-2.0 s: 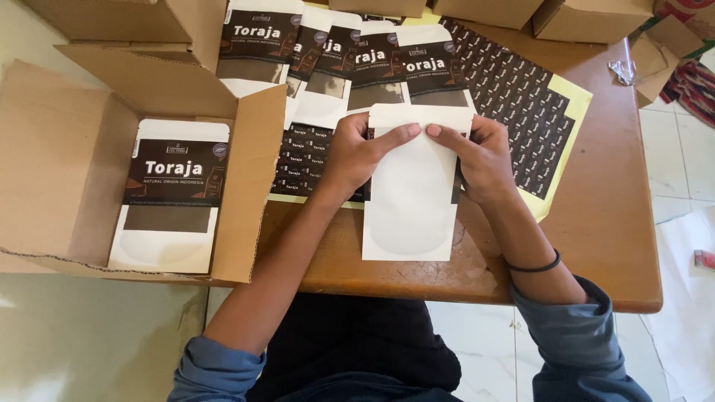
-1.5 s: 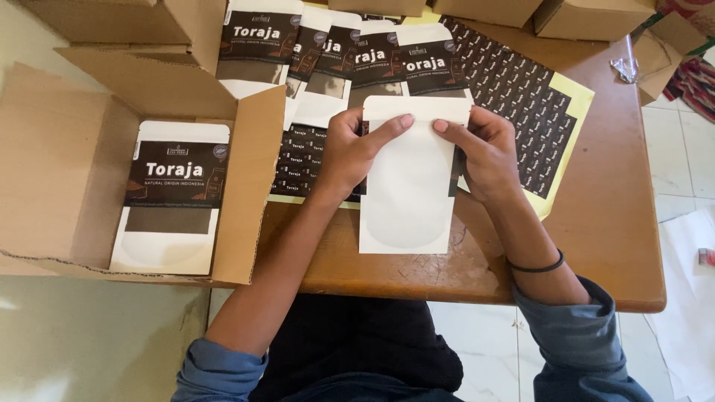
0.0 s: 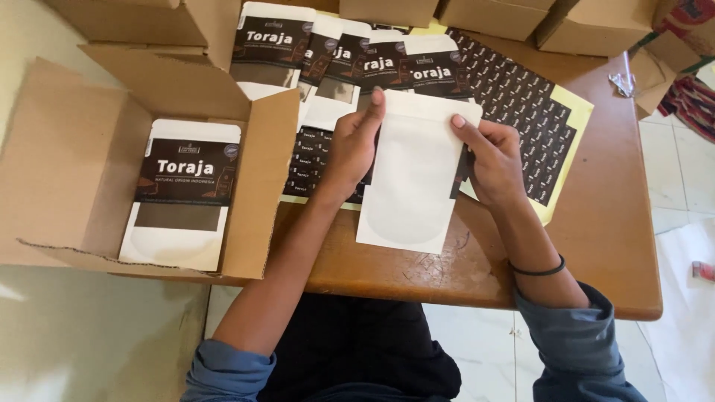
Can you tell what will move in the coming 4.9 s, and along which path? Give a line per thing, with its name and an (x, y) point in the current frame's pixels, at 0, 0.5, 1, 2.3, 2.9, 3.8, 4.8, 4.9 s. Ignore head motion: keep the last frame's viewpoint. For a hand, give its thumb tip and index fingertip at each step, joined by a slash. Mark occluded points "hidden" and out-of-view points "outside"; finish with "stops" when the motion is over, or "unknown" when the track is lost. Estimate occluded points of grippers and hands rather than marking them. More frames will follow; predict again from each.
white pouch with dark label edges: (416, 171) (418, 168) (412, 178) (395, 194) (402, 187) (400, 184) stops
left hand: (377, 92)/(367, 142) (386, 98)/(370, 146) (399, 108)/(381, 149) (420, 136)/(403, 148) (417, 136)/(401, 142) (414, 134)/(396, 140) stops
right hand: (454, 123)/(451, 144) (458, 116)/(456, 132) (455, 123)/(458, 116) (427, 146)/(425, 142) (438, 140)/(437, 136) (435, 146)/(434, 144) (434, 145)/(433, 143) (432, 143)/(431, 139)

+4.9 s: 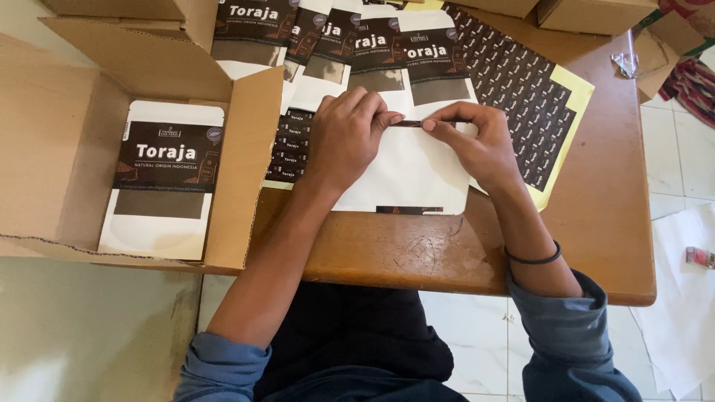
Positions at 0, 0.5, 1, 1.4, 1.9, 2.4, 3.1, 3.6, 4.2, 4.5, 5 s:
white pouch with dark label edges: (388, 166) (389, 164) (387, 163) (384, 163) (373, 165) (363, 167) (361, 169) (392, 152) (403, 152) (414, 180) (408, 172)
left hand: (404, 112)/(382, 119) (403, 112)/(385, 117) (401, 108)/(389, 112) (403, 111)/(392, 114) (401, 111)/(394, 116) (401, 113)/(392, 120) (408, 111)/(400, 108) (372, 83)/(369, 93) (389, 93)/(365, 127) (371, 81)/(381, 97) (386, 101)/(384, 97)
right hand: (426, 125)/(425, 121) (429, 121)/(429, 116) (432, 122)/(433, 120) (433, 119)/(433, 117) (427, 121)/(426, 126) (419, 126)/(420, 131) (408, 151)/(413, 154) (443, 108)/(435, 116) (433, 107)/(431, 112) (431, 116)/(431, 123) (420, 119)/(419, 122)

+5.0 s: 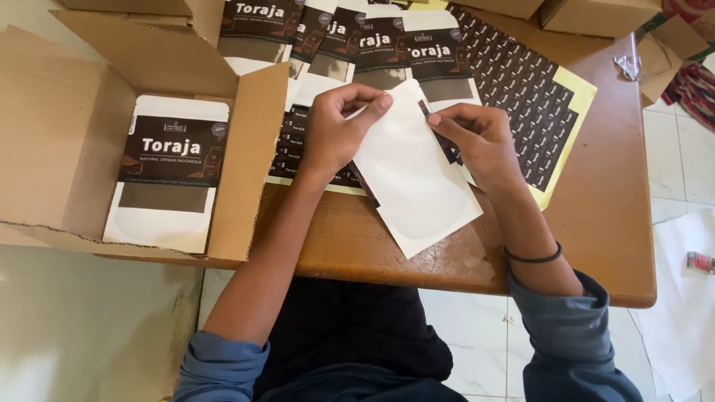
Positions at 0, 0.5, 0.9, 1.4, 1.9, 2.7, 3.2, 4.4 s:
left hand: (390, 99)/(388, 94) (377, 126)/(377, 99) (387, 113)/(371, 131) (383, 99)/(373, 122) (386, 100)/(379, 119) (399, 102)/(392, 122) (409, 116)/(400, 129) (415, 128)/(417, 101)
right hand: (423, 117)/(423, 120) (425, 138)/(425, 140) (430, 127)/(434, 141) (440, 116)/(451, 126) (437, 118)/(446, 126) (431, 121)/(439, 126) (424, 125)/(432, 128) (436, 125)/(435, 125)

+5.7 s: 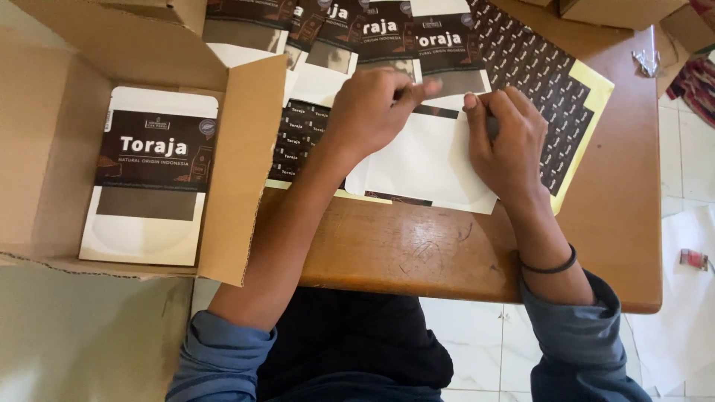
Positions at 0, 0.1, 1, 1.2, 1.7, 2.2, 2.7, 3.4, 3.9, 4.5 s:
white pouch with dark label edges: (425, 156) (424, 158) (422, 156) (424, 157) (428, 156) (434, 161) (435, 155) (443, 153) (443, 160) (442, 145)
left hand: (441, 83)/(399, 114) (450, 104)/(407, 115) (431, 76)/(376, 104) (430, 89)/(405, 108) (426, 87)/(399, 104) (424, 93)/(406, 107) (419, 89)/(403, 97) (445, 77)/(417, 91) (432, 80)/(413, 99) (375, 14)/(399, 38)
right hand: (472, 96)/(481, 120) (473, 98)/(483, 121) (477, 98)/(483, 120) (481, 96)/(482, 116) (478, 97)/(485, 121) (473, 101)/(473, 117) (480, 96)/(474, 112) (477, 97)/(480, 104) (461, 109)/(467, 119) (471, 108)/(474, 126)

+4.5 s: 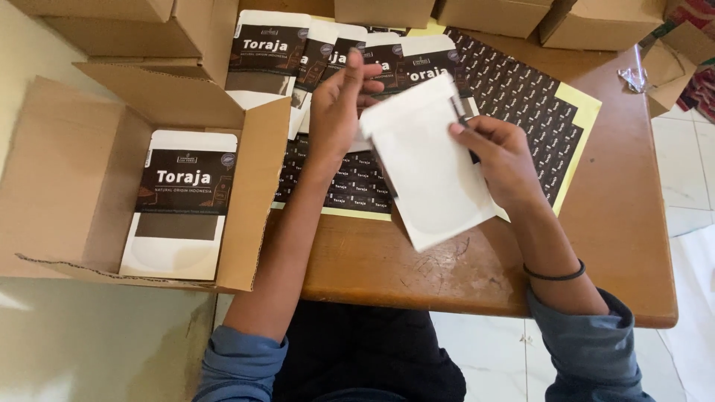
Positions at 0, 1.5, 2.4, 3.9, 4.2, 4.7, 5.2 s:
white pouch with dark label edges: (428, 163) (425, 149) (430, 128) (428, 101) (426, 104) (417, 120) (413, 167)
left hand: (354, 60)/(382, 75) (404, 90)/(378, 132) (402, 89)/(377, 132) (390, 82)/(356, 119) (391, 98)/(389, 127) (383, 92)/(381, 101) (397, 134)/(396, 121)
right hand: (450, 129)/(455, 145) (478, 104)/(469, 136) (466, 109)/(461, 140) (455, 123)/(468, 156) (449, 120)/(444, 141) (496, 95)/(464, 122) (525, 87)/(465, 115)

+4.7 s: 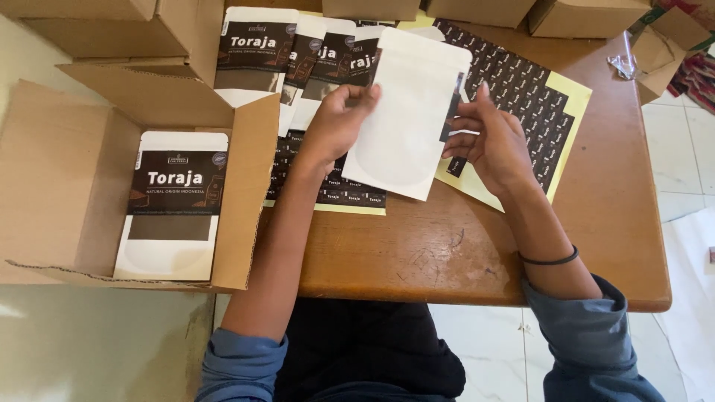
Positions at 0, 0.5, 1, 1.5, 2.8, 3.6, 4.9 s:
white pouch with dark label edges: (407, 114) (404, 161) (406, 183) (405, 193) (399, 183) (391, 183) (393, 178)
left hand: (372, 86)/(370, 96) (388, 129)/(386, 115) (399, 143)/(397, 137) (401, 151)/(400, 145) (383, 144)/(391, 139) (388, 136)/(397, 131) (374, 136)/(394, 128)
right hand: (484, 86)/(453, 115) (512, 77)/(454, 108) (435, 135)/(436, 138) (430, 147)/(425, 141) (432, 143)/(429, 137) stops

